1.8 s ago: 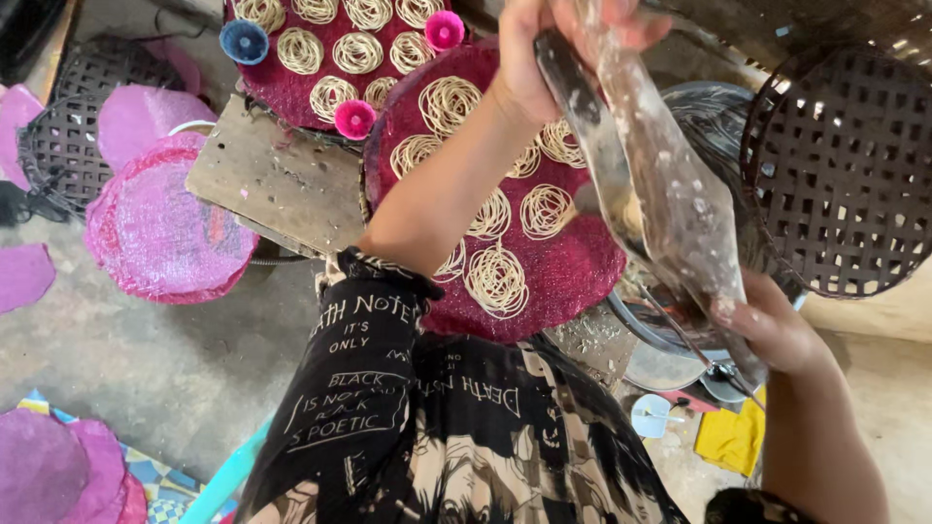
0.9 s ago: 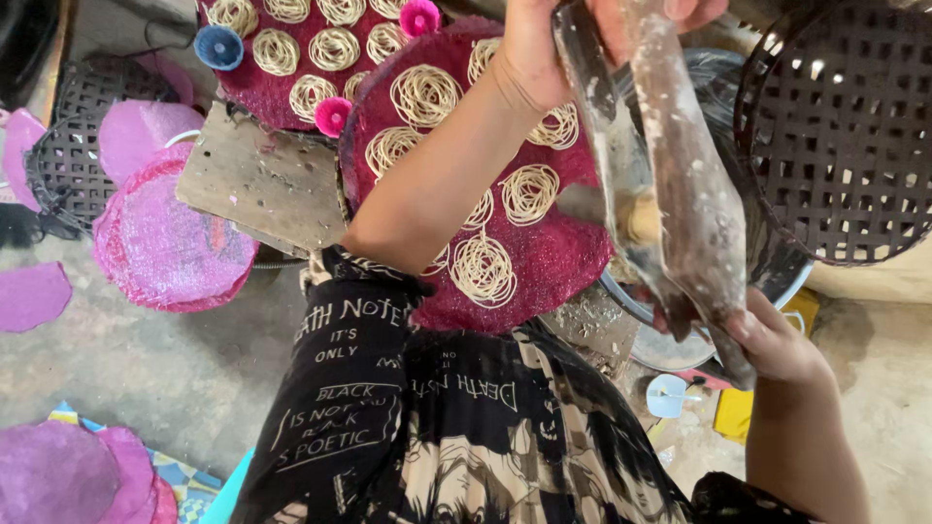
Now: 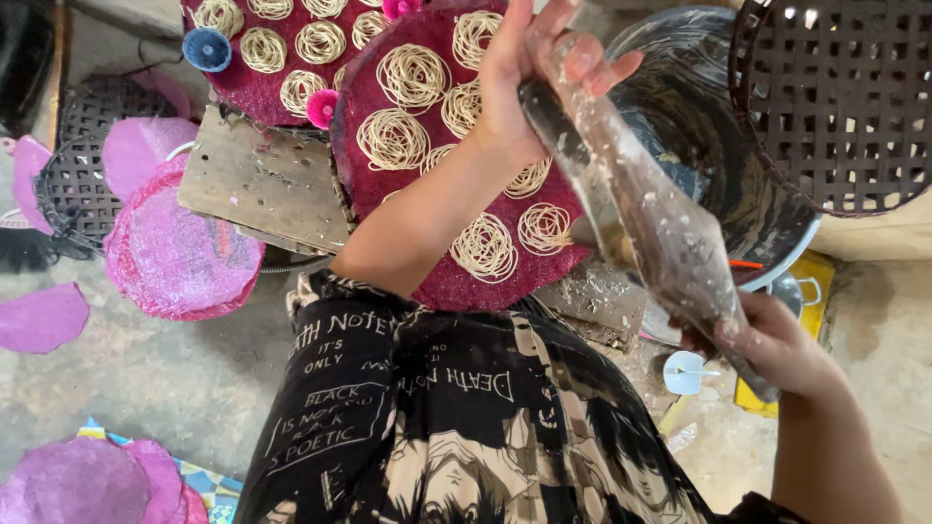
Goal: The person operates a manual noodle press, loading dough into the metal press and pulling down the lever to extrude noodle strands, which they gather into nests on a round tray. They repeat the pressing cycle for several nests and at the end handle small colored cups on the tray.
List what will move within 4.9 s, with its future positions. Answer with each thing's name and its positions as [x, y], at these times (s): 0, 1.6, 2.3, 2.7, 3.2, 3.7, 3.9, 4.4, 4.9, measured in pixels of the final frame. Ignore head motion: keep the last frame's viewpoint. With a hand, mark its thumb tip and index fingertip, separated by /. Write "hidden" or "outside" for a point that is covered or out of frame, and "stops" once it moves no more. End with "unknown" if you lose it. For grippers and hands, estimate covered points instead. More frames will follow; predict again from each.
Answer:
wooden-handled noodle press: [648, 226] [645, 126] [651, 138] [635, 138] [641, 145] [636, 117] [656, 94] [311, 219] [174, 301]
right hand: [718, 327]/[682, 312] [711, 217]/[672, 239] [702, 234]/[686, 232] [676, 233]/[664, 238] [681, 240]/[660, 234] [662, 203]/[642, 207] [663, 197]/[637, 205] [607, 197]/[592, 176] [637, 219]/[623, 203]

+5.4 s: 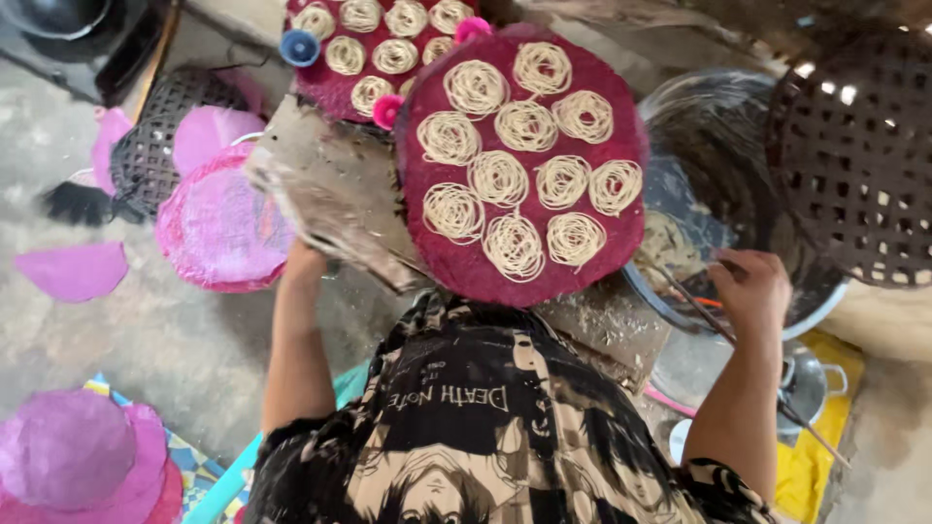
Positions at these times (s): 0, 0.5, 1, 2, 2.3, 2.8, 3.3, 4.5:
wooden-handled noodle press: [328, 226] [367, 219] [400, 216] [408, 237] stops
round red tray of noodle nests: [521, 167] [521, 167] [521, 167] [533, 164] [542, 79] [323, 81] [141, 115] outside
left hand: [342, 232]/[341, 224] [398, 238]/[383, 234] [414, 224]/[402, 210] [442, 117]/[434, 103] [391, 97]/[392, 81] [140, 155]/[164, 117] [40, 257]/[50, 203] [44, 126]/[78, 96]
right hand: [715, 270]/[720, 259] [715, 268]/[719, 274] [708, 256]/[716, 254] [658, 105]/[624, 107] [773, 122]/[719, 99] [619, 190]/[632, 167] [552, 184]/[557, 153] [466, 156]/[482, 153]

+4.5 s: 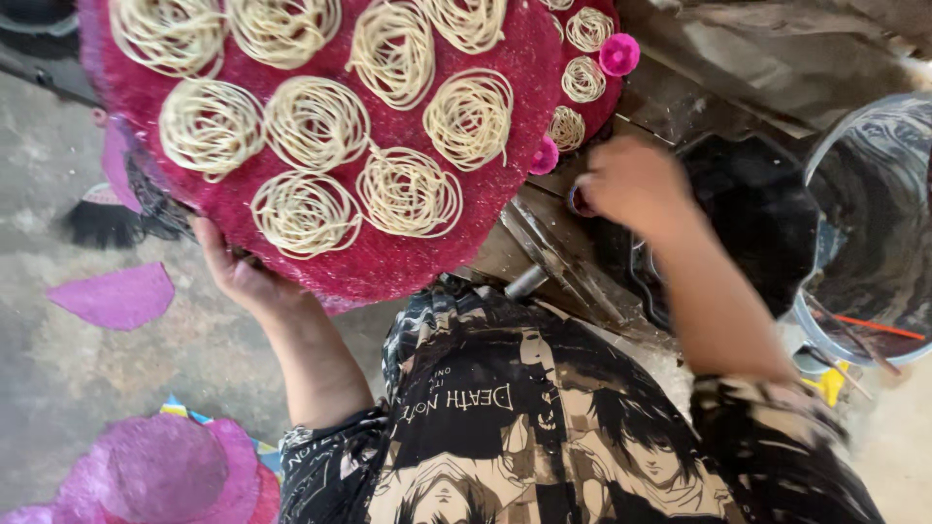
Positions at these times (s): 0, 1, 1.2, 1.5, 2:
round red tray of noodle nests: [323, 109] [488, 131] [623, 164] [701, 226] [710, 227]
stack of small colored cups: [582, 196] [676, 136] [883, 186] [819, 238] [618, 190]
left hand: [196, 226]/[211, 179] [337, 191]/[328, 158] [457, 178]/[455, 153] [557, 188]/[561, 164] [533, 180]/[548, 169]
right hand: [600, 186]/[612, 178] [653, 150]/[693, 119] [817, 203]/[913, 164] [778, 263]/[844, 210] [604, 229]/[627, 161]

